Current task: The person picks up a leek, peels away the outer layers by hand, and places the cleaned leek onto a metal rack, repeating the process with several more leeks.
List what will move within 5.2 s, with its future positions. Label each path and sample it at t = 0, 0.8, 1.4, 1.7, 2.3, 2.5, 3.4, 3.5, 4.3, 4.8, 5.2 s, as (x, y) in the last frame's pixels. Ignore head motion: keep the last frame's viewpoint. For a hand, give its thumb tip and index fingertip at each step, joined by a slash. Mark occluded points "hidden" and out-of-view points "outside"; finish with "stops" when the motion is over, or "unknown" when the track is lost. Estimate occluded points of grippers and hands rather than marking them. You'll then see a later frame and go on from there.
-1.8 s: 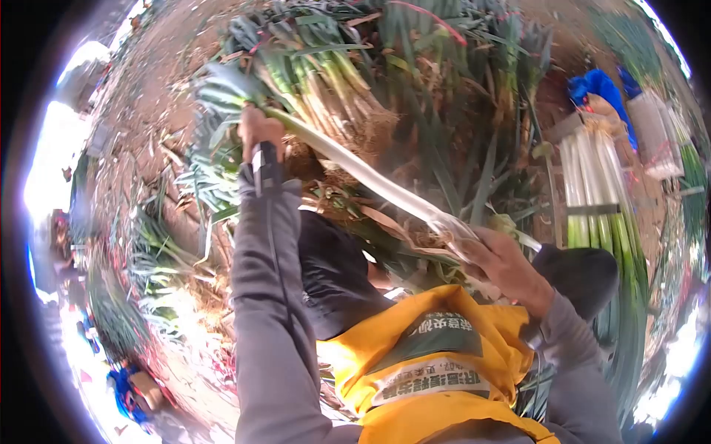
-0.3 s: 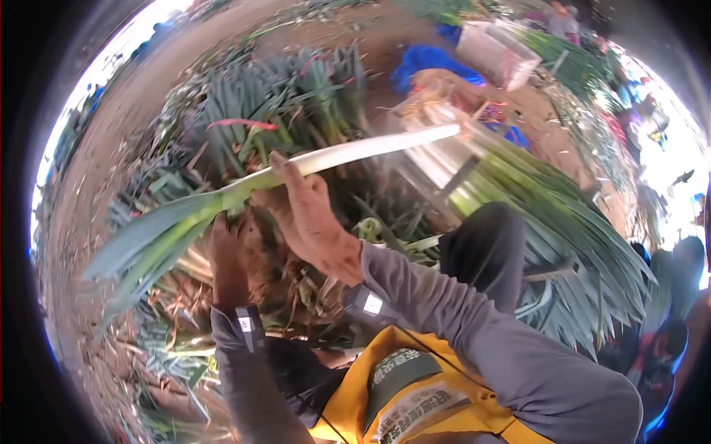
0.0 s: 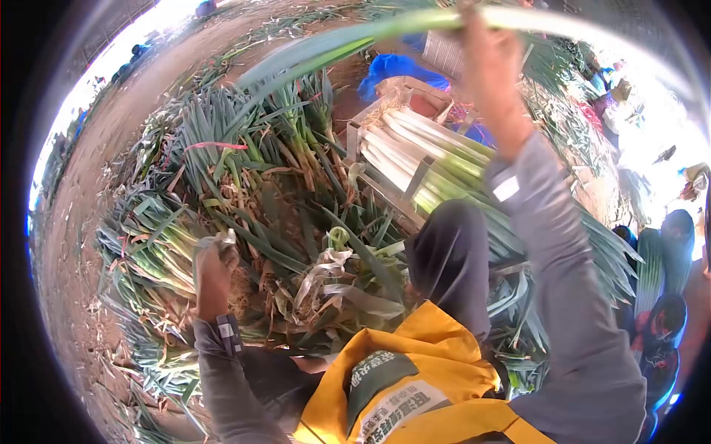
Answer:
peeled leek with long white stalk: (461, 19) (460, 167) (435, 155) hidden hidden hidden hidden hidden hidden hidden hidden
leek with fanned green leaves: hidden hidden (180, 243) (180, 243) (177, 251) (172, 253) (218, 231) (222, 238) (173, 268) (191, 251) (174, 265)
left hand: (213, 237)/(216, 234) (334, 300)/(334, 273) (327, 312)/(326, 287) (267, 294)/(259, 274) (189, 288)/(181, 277) (170, 282)/(166, 268) (170, 213)/(178, 200) (173, 218)/(181, 204) (121, 263)/(121, 255) (154, 247)/(156, 233) (132, 260)/(130, 248)
right hand: (465, 9)/(450, 11) (457, 178)/(457, 165) (434, 144)/(430, 137) (229, 232)/(227, 224) (204, 276)/(202, 268) (200, 280)/(206, 278) (246, 243)/(237, 221) (221, 243)/(215, 225) (298, 299)/(289, 286) (201, 261)/(200, 255) (249, 302)/(247, 301)

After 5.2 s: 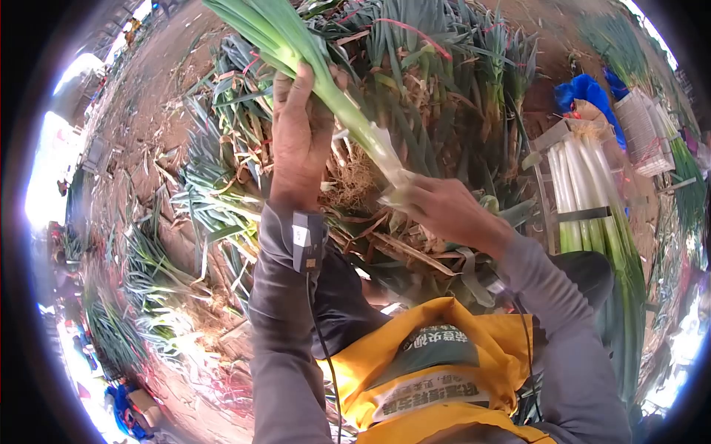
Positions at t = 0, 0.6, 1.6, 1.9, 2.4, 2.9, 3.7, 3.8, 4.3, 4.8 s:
leek with fanned green leaves: (344, 111) (346, 124) (372, 106) (369, 116) (323, 117) (357, 112) (365, 125) (366, 123) (330, 129) (345, 125)
left hand: (304, 67)/(308, 54) (282, 69)/(308, 53) (354, 75)/(359, 71) (349, 67)/(338, 63) (274, 60)/(279, 60) (324, 69)/(322, 60) (301, 69)/(339, 56) (304, 68)/(346, 54) (257, 67)/(310, 40) (275, 70)/(306, 58)
right hand: (411, 211)/(409, 207) (396, 164)/(394, 153) (406, 138)/(408, 127) (383, 206)/(380, 199) (443, 270)/(450, 266) (386, 136)/(382, 121) (388, 137)/(385, 138) (389, 130)/(385, 134) (459, 211)/(461, 200) (382, 171)/(384, 159)

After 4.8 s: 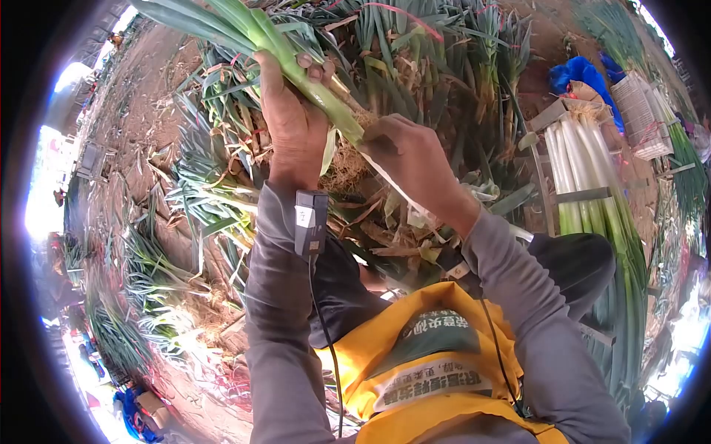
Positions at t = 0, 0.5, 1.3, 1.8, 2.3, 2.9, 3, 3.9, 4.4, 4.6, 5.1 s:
leek with fanned green leaves: (332, 108) (338, 109) (300, 116) (274, 123) (280, 118) (287, 99) (294, 91) (477, 84) hidden (662, 218) (627, 211)
left hand: (256, 55)/(289, 41) (285, 49)/(289, 45) (228, 63)/(238, 61) (193, 89)/(199, 84) (232, 110)/(205, 105) (238, 89)/(235, 85) (250, 81)/(255, 76) (369, 60)/(382, 56) (432, 95)/(438, 98) (477, 100)/(478, 105) (501, 126)/(498, 130)
right hand: (372, 152)/(373, 139) (385, 163)/(385, 148) (439, 240)/(433, 229) (454, 220)/(449, 197) (410, 167)/(395, 157) (402, 234)/(398, 211) (392, 199)/(391, 182) (485, 56)/(453, 66) unknown

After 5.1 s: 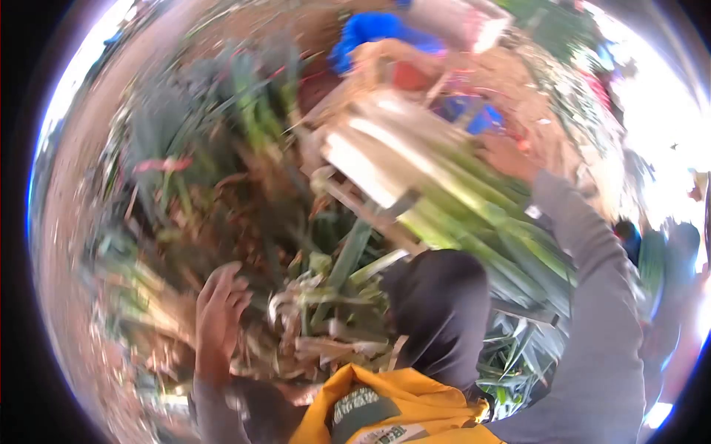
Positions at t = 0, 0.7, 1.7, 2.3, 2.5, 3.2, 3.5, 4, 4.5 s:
thin leek with bent leaves: hidden (125, 316) (146, 267) (108, 175) (198, 192) (234, 198) stops
thick leek with broad green leaves: hidden (127, 306) (127, 306) (127, 306) (127, 306) (121, 299) (138, 331) (155, 400) (144, 388)
left hand: (225, 273)/(235, 266) (180, 369)/(192, 350) (157, 368)/(167, 354) (197, 371)/(211, 357) (207, 367)/(223, 356) (161, 354)/(173, 340) (155, 346)/(162, 331) (136, 335)/(150, 321) (108, 348)/(108, 333)
right hand: (477, 153)/(475, 144) (161, 315)/(157, 298) (157, 288)/(163, 279) (134, 296)/(143, 272) (222, 248)/(227, 239) (150, 300)/(164, 293) (205, 332)/(218, 327) (329, 426)/(325, 407) (144, 353)/(135, 333)

